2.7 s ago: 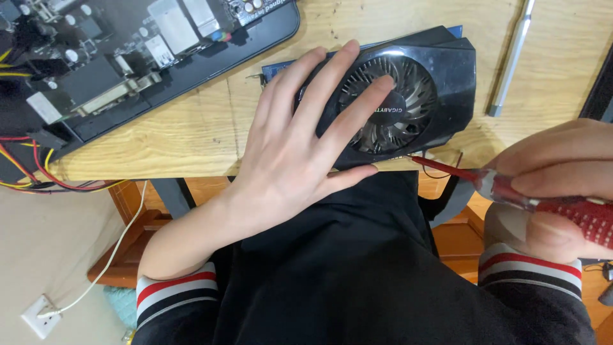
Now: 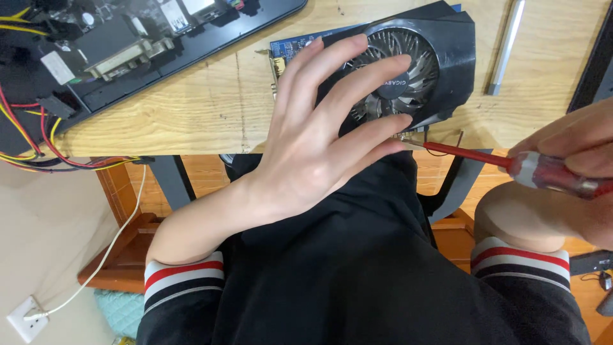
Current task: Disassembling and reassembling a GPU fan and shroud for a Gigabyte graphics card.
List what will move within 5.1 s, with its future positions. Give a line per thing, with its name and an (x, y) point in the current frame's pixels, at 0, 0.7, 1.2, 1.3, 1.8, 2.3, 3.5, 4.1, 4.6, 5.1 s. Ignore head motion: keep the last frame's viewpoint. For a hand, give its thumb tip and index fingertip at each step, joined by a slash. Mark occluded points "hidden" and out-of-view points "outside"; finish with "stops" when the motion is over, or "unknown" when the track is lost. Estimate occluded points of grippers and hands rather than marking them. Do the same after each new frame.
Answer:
Gigabyte graphics card with black fan shroud: (379, 77) (369, 36) (369, 36) (369, 36) (369, 36) (369, 36) (351, 103) (357, 100) stops
red Philips screwdriver: (546, 172) (560, 90) (558, 118) (542, 122) (515, 136) (489, 118) (495, 160) (489, 173) (479, 173) (453, 198)
tiny metal screw: (404, 141) (382, 124) (363, 109) (358, 106) (349, 100) (343, 116) (375, 139) hidden hidden hidden
left hand: (394, 152)/(397, 123) (350, 117)/(347, 117) (346, 91)/(355, 85) (345, 96)/(357, 87) (334, 101)/(351, 91) (336, 118)/(342, 109) (349, 149)/(354, 118) (346, 145)/(357, 118) (347, 148)/(358, 117) (351, 150)/(362, 115)
right hand: outside/(579, 132) outside/(572, 68) (608, 125)/(552, 86) (593, 127)/(542, 90) (551, 143)/(522, 113) (528, 120)/(493, 101) (539, 158)/(504, 142) (496, 185)/(479, 170) (455, 186)/(456, 163) (411, 199)/(415, 164)

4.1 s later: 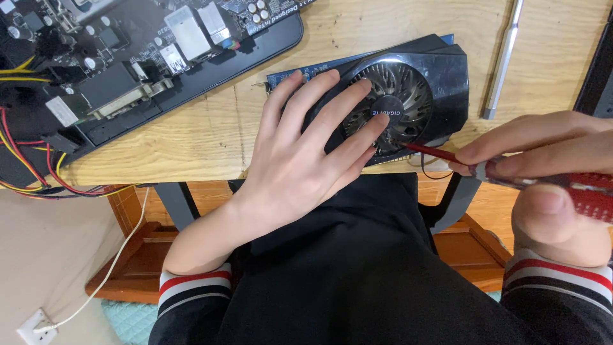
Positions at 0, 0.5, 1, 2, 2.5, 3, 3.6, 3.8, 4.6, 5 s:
Gigabyte graphics card with black fan shroud: (375, 105) (378, 105) (377, 103) (375, 96) (374, 93) (368, 96) (355, 98) (350, 105) (349, 99) (349, 104)
red Philips screwdriver: (517, 178) (509, 180) (482, 205) (468, 131) (450, 141) (466, 133) (439, 139) (438, 143) (455, 130) (430, 137)
left hand: (364, 151)/(376, 124) (365, 154)/(377, 123) (370, 155)/(381, 121) (395, 139)/(417, 122) (412, 145)/(429, 114) (416, 160)/(430, 114) (403, 157)/(421, 119) (407, 167)/(424, 116) (403, 155)/(420, 113) (399, 157)/(406, 120)
right hand: (527, 192)/(504, 175) (486, 193)/(481, 168) (436, 206)/(440, 171) (476, 168)/(461, 85) (434, 175)/(469, 87) (431, 165)/(500, 81) (425, 186)/(440, 108) (406, 179)/(434, 93) (386, 188)/(460, 62) (423, 167)/(455, 87)

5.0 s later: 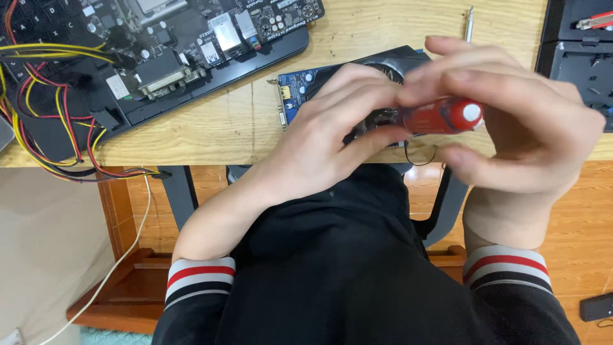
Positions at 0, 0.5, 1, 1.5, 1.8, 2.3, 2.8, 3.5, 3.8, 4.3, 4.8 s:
Gigabyte graphics card with black fan shroud: (357, 100) (364, 99) (370, 100) (370, 104) (372, 105) (369, 103) (366, 102) (370, 119) (373, 118) stops
red Philips screwdriver: (428, 118) (432, 123) (542, 83) (446, 108) (442, 131) (509, 155) (492, 132) (503, 163) (506, 173) (502, 164) (493, 145)
left hand: (401, 142)/(407, 108) (374, 125)/(386, 67) (375, 158)/(370, 96) (377, 151)/(359, 92) (375, 134)/(355, 97) (368, 132)/(357, 94) (380, 159)/(364, 76) (378, 179)/(374, 80) (382, 177)/(377, 95) (384, 176)/(384, 106) (382, 177)/(386, 100)
right hand: (423, 142)/(448, 68) (425, 131)/(450, 43) (499, 133)/(518, 74) (415, 146)/(423, 88) (422, 149)/(430, 103) (493, 172)/(490, 155) (483, 150)/(489, 121) unknown

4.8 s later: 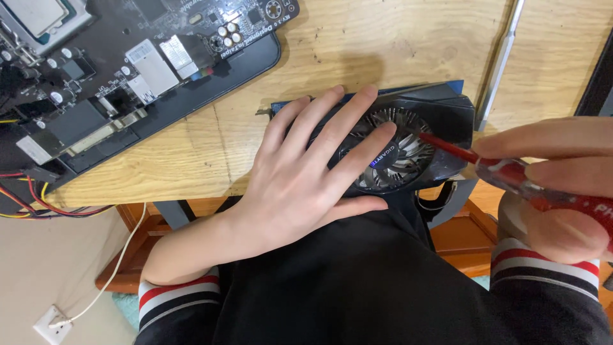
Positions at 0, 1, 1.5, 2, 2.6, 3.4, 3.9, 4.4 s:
red Philips screwdriver: (525, 184) (522, 189) (515, 184) (523, 184) (513, 189) (512, 180) (532, 158) (550, 138)
left hand: (384, 213)/(388, 131) (385, 219)/(373, 119) (370, 216)/(360, 102) (374, 208)/(365, 118) (375, 208)/(385, 128) (372, 208)/(370, 109) (374, 208)/(382, 130) (376, 215)/(389, 104)
right hand: (477, 178)/(514, 164) (507, 194)/(532, 165) (489, 205)/(518, 181) (499, 205)/(523, 171) (484, 188)/(490, 166) (498, 206)/(500, 155) unknown

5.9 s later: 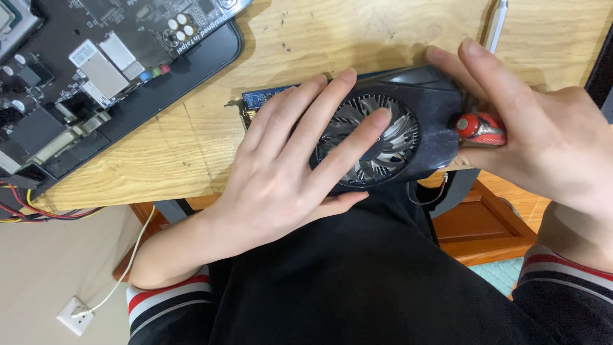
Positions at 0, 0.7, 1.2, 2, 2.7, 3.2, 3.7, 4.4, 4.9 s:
Gigabyte graphics card with black fan shroud: (358, 135) (360, 135) (362, 135) (363, 130) (361, 131) (361, 131) (361, 131) (361, 123) (364, 77)
red Philips screwdriver: (482, 129) (484, 130) (485, 131) (489, 140) (484, 143) (484, 141) (485, 141) outside outside
left hand: (356, 206)/(375, 117) (355, 204)/(386, 125) (353, 204)/(377, 106) (354, 199)/(381, 107) (344, 202)/(384, 107) (350, 202)/(379, 105) (351, 203)/(380, 104) (370, 228)/(380, 118) (373, 209)/(379, 159)
right hand: (438, 158)/(473, 45) (444, 152)/(487, 36) (451, 150)/(492, 37) (444, 159)/(488, 48) (440, 159)/(484, 52) (439, 161)/(484, 52) (438, 160)/(484, 51) (593, 169)/outside outside

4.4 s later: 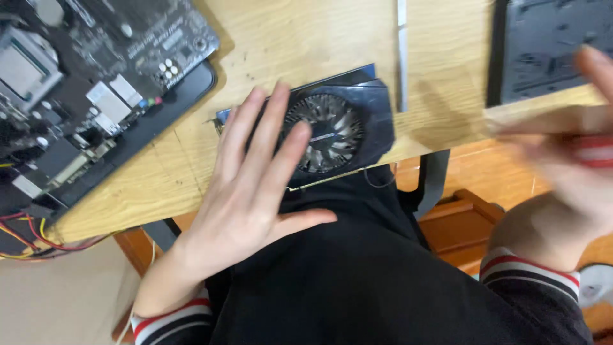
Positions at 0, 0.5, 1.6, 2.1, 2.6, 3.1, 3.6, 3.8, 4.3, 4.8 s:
red Philips screwdriver: (592, 151) outside outside outside (484, 120) (458, 112) (510, 163) (507, 174) (508, 174) (486, 139)
tiny metal screw: hidden hidden hidden hidden hidden (390, 163) (358, 174) (353, 175) (357, 173) hidden
left hand: (332, 223)/(310, 122) (328, 203)/(311, 153) (317, 187)/(312, 150) (352, 203)/(352, 169) (415, 203)/(412, 177) (373, 197)/(368, 193) (343, 178)/(344, 171) (338, 178)/(339, 169) (342, 182)/(342, 172) (348, 201)/(347, 190)
right hand: (508, 144)/(571, 36) outside outside outside (429, 164)/(418, 116) (406, 135)/(404, 124) (582, 195)/(488, 140) (552, 184)/(487, 151) (559, 189)/(484, 154) (506, 141)/(466, 125)

